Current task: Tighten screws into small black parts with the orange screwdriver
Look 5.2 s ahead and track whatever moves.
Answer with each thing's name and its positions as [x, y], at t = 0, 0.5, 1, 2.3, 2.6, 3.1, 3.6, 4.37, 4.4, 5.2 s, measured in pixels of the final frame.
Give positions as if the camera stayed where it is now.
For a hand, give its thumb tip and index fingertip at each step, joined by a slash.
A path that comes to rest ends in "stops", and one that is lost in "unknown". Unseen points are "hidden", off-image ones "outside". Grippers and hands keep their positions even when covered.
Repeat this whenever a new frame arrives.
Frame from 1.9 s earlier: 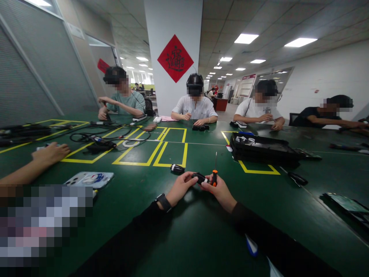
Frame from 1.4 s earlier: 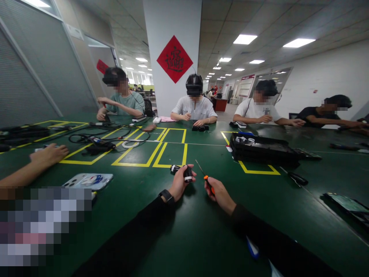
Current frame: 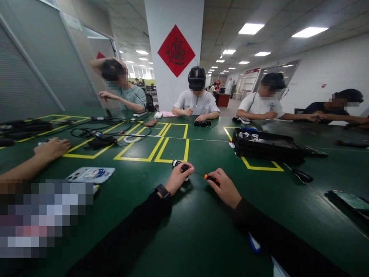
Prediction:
left hand: [194, 170]/[194, 169] [188, 163]/[193, 169] [186, 162]/[191, 167] [195, 170]/[192, 170] [194, 170]/[192, 169] [196, 171]/[193, 171] [192, 166]/[193, 170] [193, 167]/[194, 171] [193, 166]/[194, 171] [188, 163]/[192, 170]

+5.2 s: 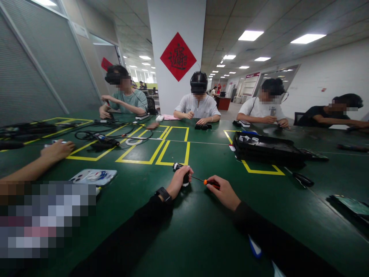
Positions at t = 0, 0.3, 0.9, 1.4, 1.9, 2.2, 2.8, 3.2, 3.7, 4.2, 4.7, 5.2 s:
left hand: [189, 166]/[193, 173] [189, 167]/[192, 173] [197, 176]/[194, 175] stops

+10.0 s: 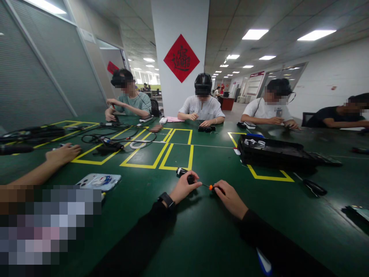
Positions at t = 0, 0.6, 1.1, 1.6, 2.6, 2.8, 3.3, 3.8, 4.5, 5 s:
right hand: [217, 187]/[213, 190] [217, 189]/[214, 190] [215, 193]/[213, 189] [216, 194]/[214, 190] [214, 196]/[213, 191] [214, 196]/[213, 191] [214, 195]/[213, 191] [214, 195]/[213, 191] [215, 196]/[213, 191] [217, 193]/[213, 189]

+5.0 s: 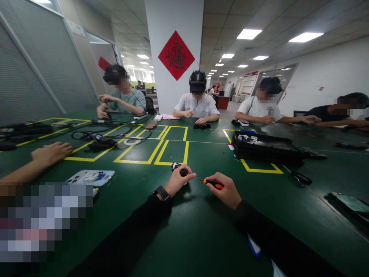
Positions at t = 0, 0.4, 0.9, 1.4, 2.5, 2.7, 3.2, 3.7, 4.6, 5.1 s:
left hand: [195, 174]/[191, 174] [185, 165]/[191, 173] [186, 166]/[191, 173] [185, 165]/[190, 172] [195, 174]/[193, 175] stops
right hand: [211, 185]/[207, 181] [211, 185]/[207, 181] [211, 185]/[207, 181] [211, 185]/[208, 181] [210, 180]/[209, 176] [200, 199]/[195, 200] unknown

